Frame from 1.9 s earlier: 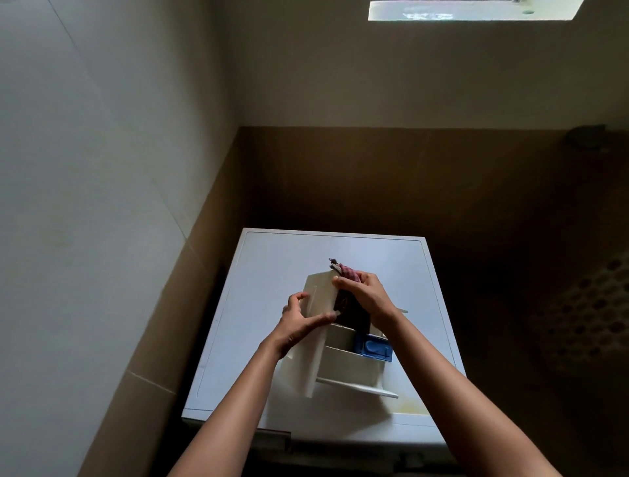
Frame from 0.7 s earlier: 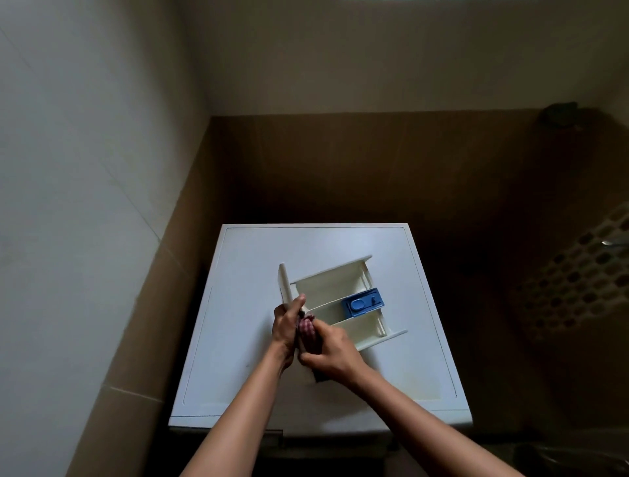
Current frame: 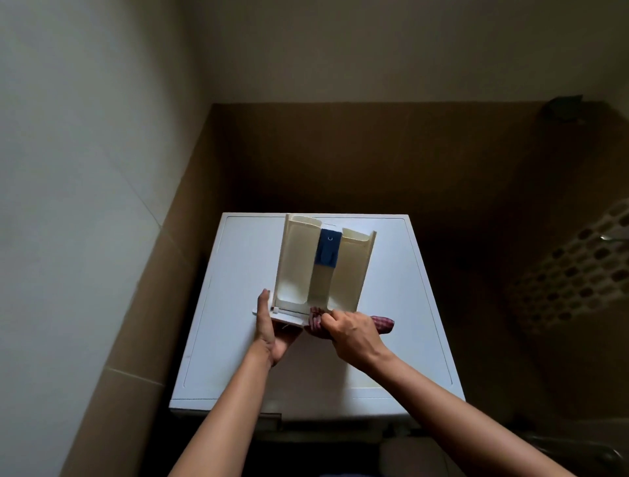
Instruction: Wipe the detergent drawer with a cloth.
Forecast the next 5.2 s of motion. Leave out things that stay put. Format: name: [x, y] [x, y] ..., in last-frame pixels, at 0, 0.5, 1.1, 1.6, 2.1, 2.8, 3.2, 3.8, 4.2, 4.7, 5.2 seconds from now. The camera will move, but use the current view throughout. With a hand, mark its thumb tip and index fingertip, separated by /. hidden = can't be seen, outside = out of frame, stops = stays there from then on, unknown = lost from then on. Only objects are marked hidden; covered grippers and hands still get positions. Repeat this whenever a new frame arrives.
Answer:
white detergent drawer: [322, 272] [322, 297] [320, 291] [319, 276] [318, 271] [319, 305] [310, 320] [315, 328] [314, 328] [314, 327] [314, 323]
red checkered cloth: [329, 323] [330, 342] [339, 334] [300, 333] [324, 311] [295, 350] [324, 332] [303, 307] [293, 306] [292, 304] [344, 262]
left hand: [271, 291]/[296, 296] [274, 340]/[279, 335] [275, 342]/[276, 331] [284, 336]/[287, 325] [274, 315]/[281, 308] [276, 307]/[252, 297] [278, 296]/[263, 284] [278, 285]/[264, 278] stops
right hand: [345, 351]/[335, 337] [341, 348]/[331, 334] [360, 371]/[354, 355] [320, 352]/[315, 348] [350, 334]/[345, 324] [285, 343]/[305, 350] [322, 303]/[333, 322] [304, 314]/[310, 307] [299, 301]/[308, 311] [286, 308]/[295, 311] [347, 265]/[344, 274]

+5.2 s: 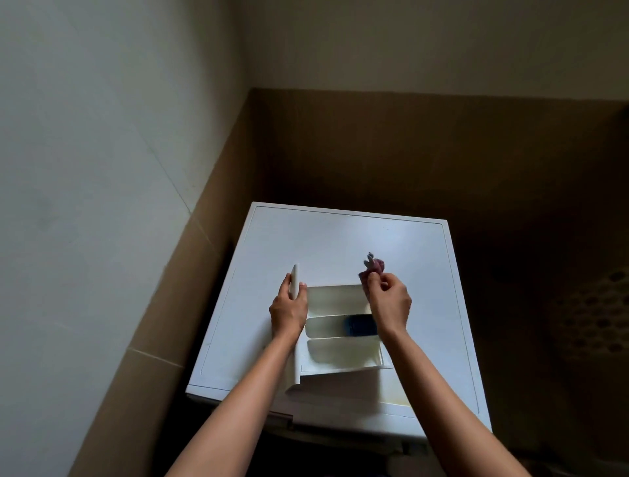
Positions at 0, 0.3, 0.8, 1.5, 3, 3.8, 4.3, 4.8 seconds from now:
red checkered cloth: [372, 269] [334, 287] [323, 293] [317, 295] [362, 301] [347, 298] [365, 295] [316, 298]
right hand: [375, 273]/[372, 281] [340, 300]/[338, 285] [336, 282]/[334, 278] [339, 299]/[329, 287] [380, 294]/[375, 274] [348, 317]/[356, 316] [330, 306]/[354, 296] [309, 300]/[318, 298]

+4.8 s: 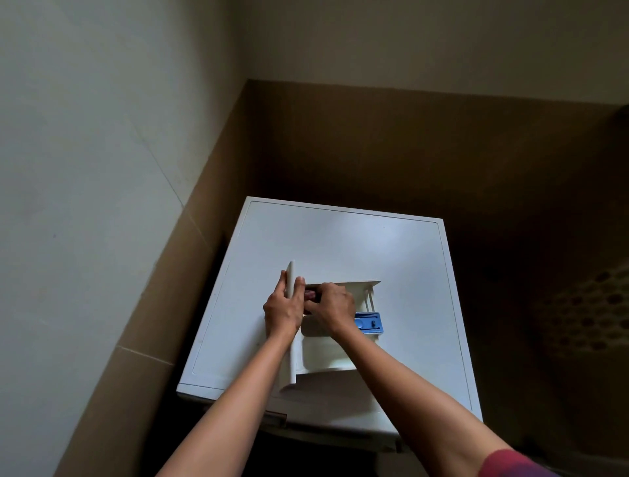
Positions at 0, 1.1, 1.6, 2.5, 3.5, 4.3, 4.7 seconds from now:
white detergent drawer: [330, 329] [334, 326] [334, 328] [336, 318] stops
red checkered cloth: [312, 295] [343, 297] [326, 297] [310, 322] stops
right hand: [305, 297]/[313, 296] [351, 297]/[355, 296] [330, 297]/[337, 293] [298, 338]/[313, 327] [310, 335]/[315, 327] [305, 335]/[310, 336] [312, 322]/[323, 319]

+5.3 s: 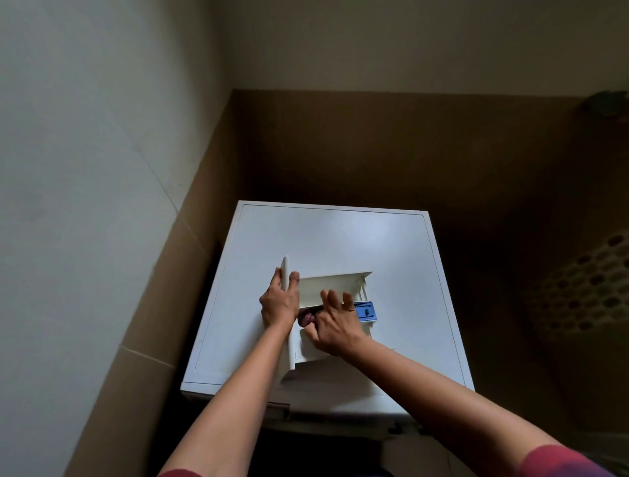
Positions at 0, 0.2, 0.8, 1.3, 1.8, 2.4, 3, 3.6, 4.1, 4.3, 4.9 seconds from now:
red checkered cloth: [308, 318] [307, 315] [370, 289] [373, 304] [322, 332] [359, 336] [312, 351] [320, 335] [308, 341] [322, 342] [339, 343]
left hand: [295, 271]/[278, 268] [296, 272]/[279, 270] [296, 272]/[280, 281] [291, 280]/[279, 305] [291, 279]/[279, 303] [292, 279]/[279, 304] [290, 277]/[278, 300] [299, 273]/[288, 293] stops
right hand: [309, 320]/[314, 316] [308, 316]/[315, 317] [377, 276]/[367, 295] [353, 348]/[362, 325] [331, 323]/[330, 336] [345, 375]/[345, 347] [324, 362]/[307, 346] [319, 337]/[327, 338] [282, 378]/[310, 358] [288, 364]/[318, 354] [337, 343]/[350, 348]

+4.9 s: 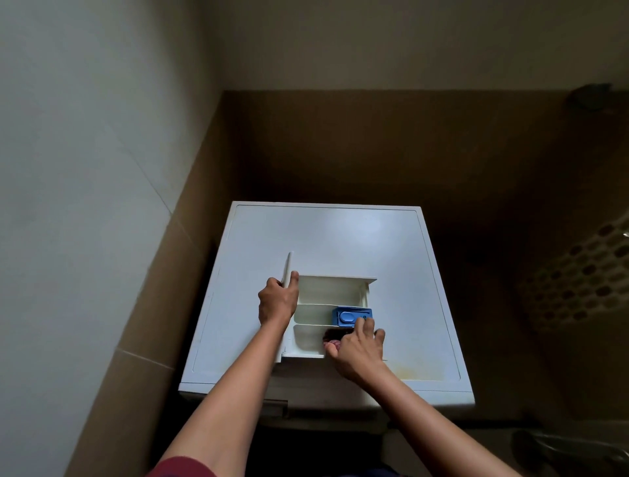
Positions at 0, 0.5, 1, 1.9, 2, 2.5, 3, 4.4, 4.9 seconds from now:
white detergent drawer: [327, 314] [327, 312] [327, 314] [325, 315] [325, 315] [324, 315] [327, 313] [312, 287] [315, 277]
red checkered cloth: [335, 338] [300, 338] [300, 346] [374, 280] [366, 284] [366, 293] [312, 302] [364, 239] [354, 217]
left hand: [293, 271]/[283, 290] [294, 271]/[284, 290] [295, 270]/[283, 290] [294, 272]/[286, 292] [294, 272]/[286, 293] [293, 271]/[285, 290] [294, 270]/[286, 291] [258, 267]/[266, 291] [273, 277]/[298, 291]
right hand: [333, 338]/[346, 344] [301, 338]/[306, 353] [295, 374]/[294, 353] [373, 297]/[366, 291] [361, 301]/[359, 296] [375, 315]/[369, 309] [298, 347]/[296, 327] [371, 246]/[362, 235] [353, 228]/[340, 216]

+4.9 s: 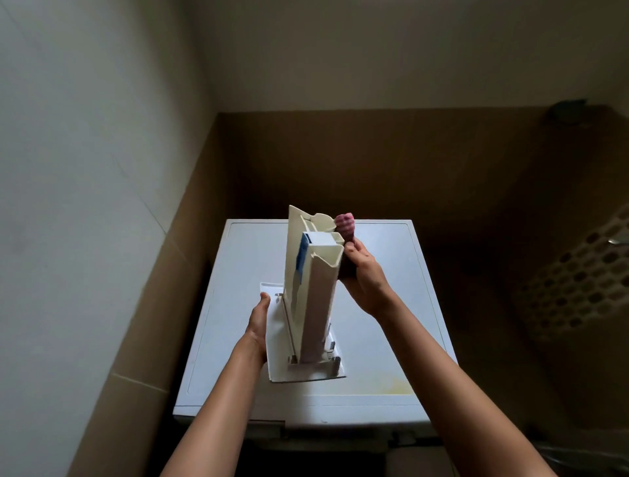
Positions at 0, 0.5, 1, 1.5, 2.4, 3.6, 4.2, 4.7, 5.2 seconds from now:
white detergent drawer: [310, 293] [295, 264] [299, 239] [316, 254] [306, 264] [295, 239] [285, 241] [295, 255] [305, 268]
red checkered cloth: [345, 233] [317, 232] [309, 255] [294, 270] [303, 252] [326, 205] [324, 196] [324, 227] [358, 181]
left hand: [268, 294]/[293, 307] [282, 294]/[292, 299] [266, 280]/[291, 290] [262, 270]/[307, 270] [261, 271]/[285, 269] [277, 275]/[306, 271] [271, 271]/[305, 273] unknown
right hand: [345, 243]/[332, 232] [317, 246]/[313, 225] [319, 267]/[311, 253] [301, 290]/[291, 276] [304, 260]/[308, 256] [329, 195]/[331, 184] [331, 181]/[333, 172] [332, 212]/[332, 205] [366, 175]/[364, 169]

